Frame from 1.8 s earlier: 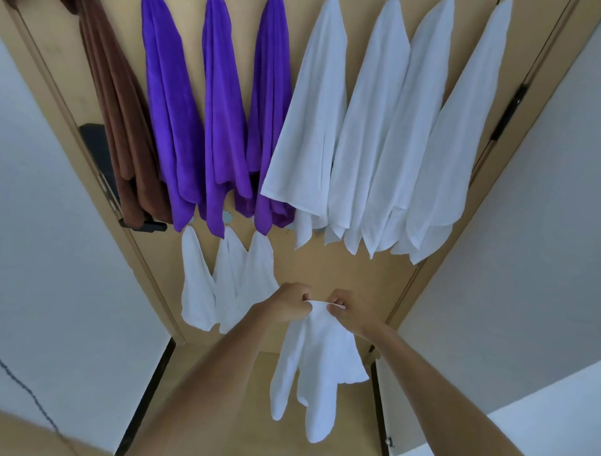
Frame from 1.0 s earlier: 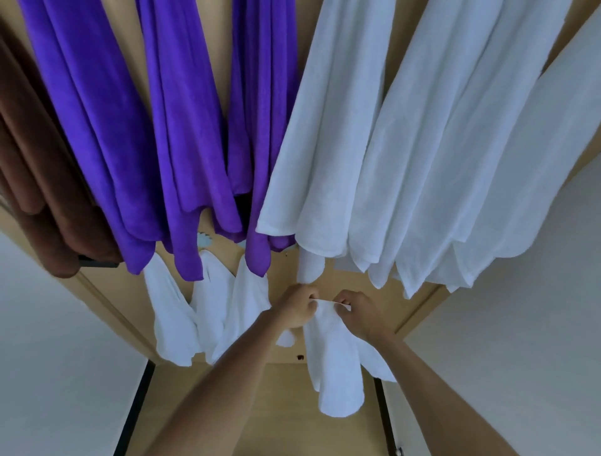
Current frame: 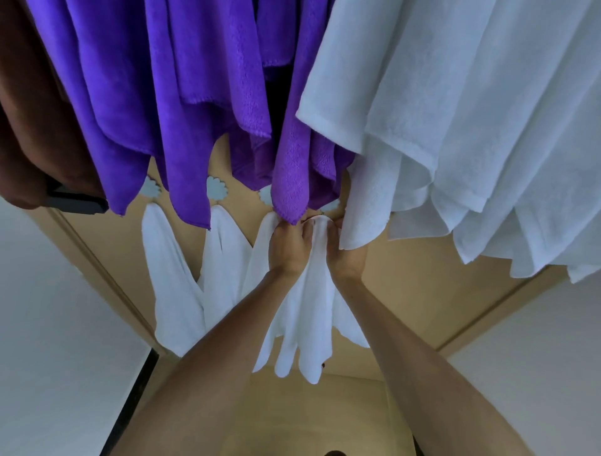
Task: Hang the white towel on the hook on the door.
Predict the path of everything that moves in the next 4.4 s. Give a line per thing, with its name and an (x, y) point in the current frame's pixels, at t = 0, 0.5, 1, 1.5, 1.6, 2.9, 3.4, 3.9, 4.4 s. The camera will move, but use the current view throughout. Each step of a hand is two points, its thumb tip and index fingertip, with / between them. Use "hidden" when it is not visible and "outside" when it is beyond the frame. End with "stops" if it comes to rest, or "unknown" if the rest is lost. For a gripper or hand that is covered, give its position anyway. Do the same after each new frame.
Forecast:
white towel: (315, 296) (319, 284) (311, 276) (311, 290) (311, 290) hidden hidden hidden hidden
left hand: (311, 221)/(305, 218) (320, 273)/(312, 259) (305, 328)/(295, 302) (288, 387)/(289, 353) (295, 380)/(294, 345) unknown
right hand: (334, 222)/(338, 226) (320, 281)/(327, 262) (305, 326)/(307, 311) (322, 383)/(331, 374) (326, 381)/(336, 367) unknown

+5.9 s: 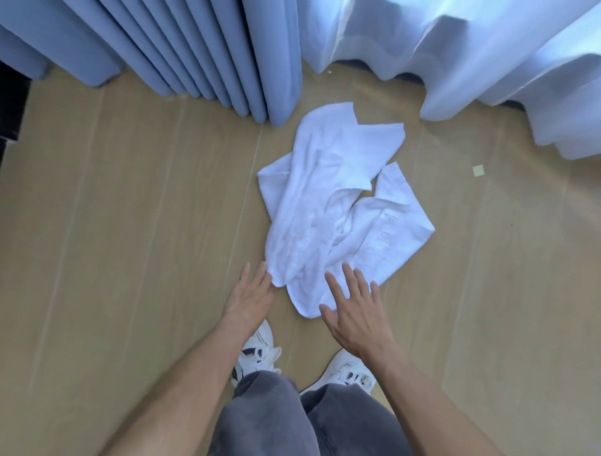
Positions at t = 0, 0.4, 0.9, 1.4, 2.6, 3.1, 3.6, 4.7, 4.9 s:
white towel: (317, 188) (317, 188) (315, 211) hidden hidden hidden hidden hidden hidden
left hand: (258, 298)/(269, 281) (273, 294)/(275, 278) (273, 301)/(291, 314) unknown
right hand: (326, 304)/(334, 286) (321, 287)/(327, 269) (336, 350)/(341, 304) unknown

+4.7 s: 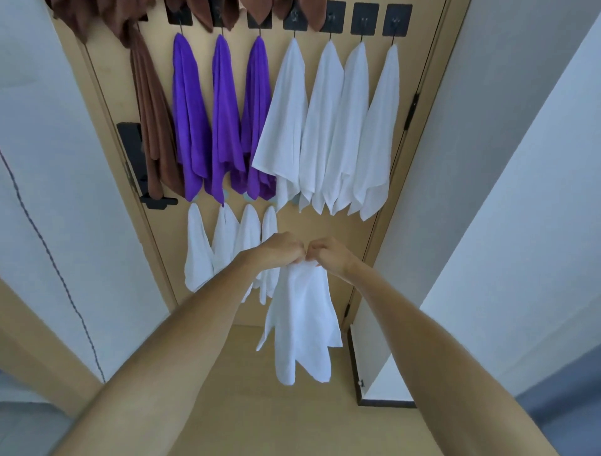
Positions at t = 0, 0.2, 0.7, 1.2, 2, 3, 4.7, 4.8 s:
white towel: (301, 320) (286, 290) (291, 281) (304, 231) (292, 232) (292, 235) (290, 242) (292, 244)
left hand: (291, 259)/(292, 256) (285, 246)/(286, 250) (287, 230)/(288, 231) (286, 223)/(294, 224) (289, 217)/(292, 213) (293, 214)/(293, 208) (288, 298)/(288, 289) (279, 314)/(280, 302)
right hand: (310, 258)/(318, 262) (306, 250)/(308, 254) (304, 229)/(302, 232) (310, 228)/(305, 229) (300, 224)/(299, 213) (302, 224)/(299, 209) (290, 288)/(292, 287) (293, 305)/(293, 305)

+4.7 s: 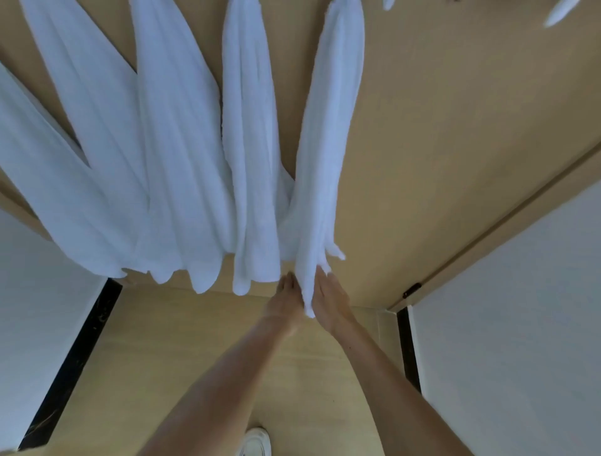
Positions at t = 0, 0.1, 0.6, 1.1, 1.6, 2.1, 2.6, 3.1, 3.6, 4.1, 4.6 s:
white towel: (321, 155) (317, 183) stops
left hand: (305, 296)/(304, 269) (284, 334)/(286, 300) (308, 259)/(311, 197) (310, 318)/(309, 277) outside/(489, 378) unknown
right hand: (311, 279)/(315, 269) (317, 316)/(316, 308) (342, 230)/(368, 196) (323, 313)/(337, 280) unknown

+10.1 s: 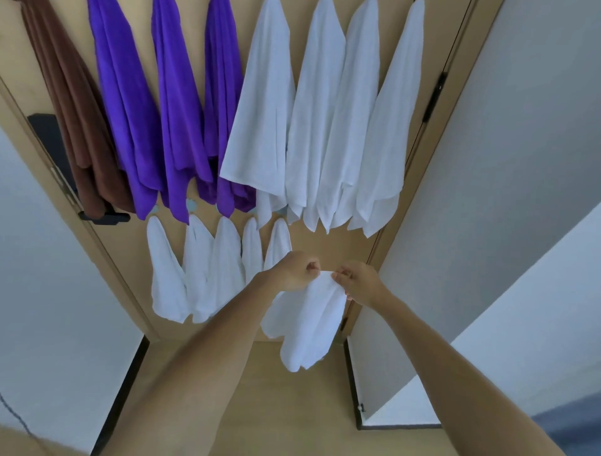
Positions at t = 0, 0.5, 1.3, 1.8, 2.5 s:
white towel: (307, 318) (328, 300) (302, 271) (307, 272) (308, 264)
left hand: (315, 269)/(315, 276) (325, 251)/(326, 257) (301, 217)/(300, 217) (304, 221)/(303, 226) (312, 269)/(302, 253)
right hand: (336, 272)/(340, 283) (344, 251)/(347, 260) (320, 222)/(318, 228) (319, 223)/(319, 229) (311, 261)/(312, 250)

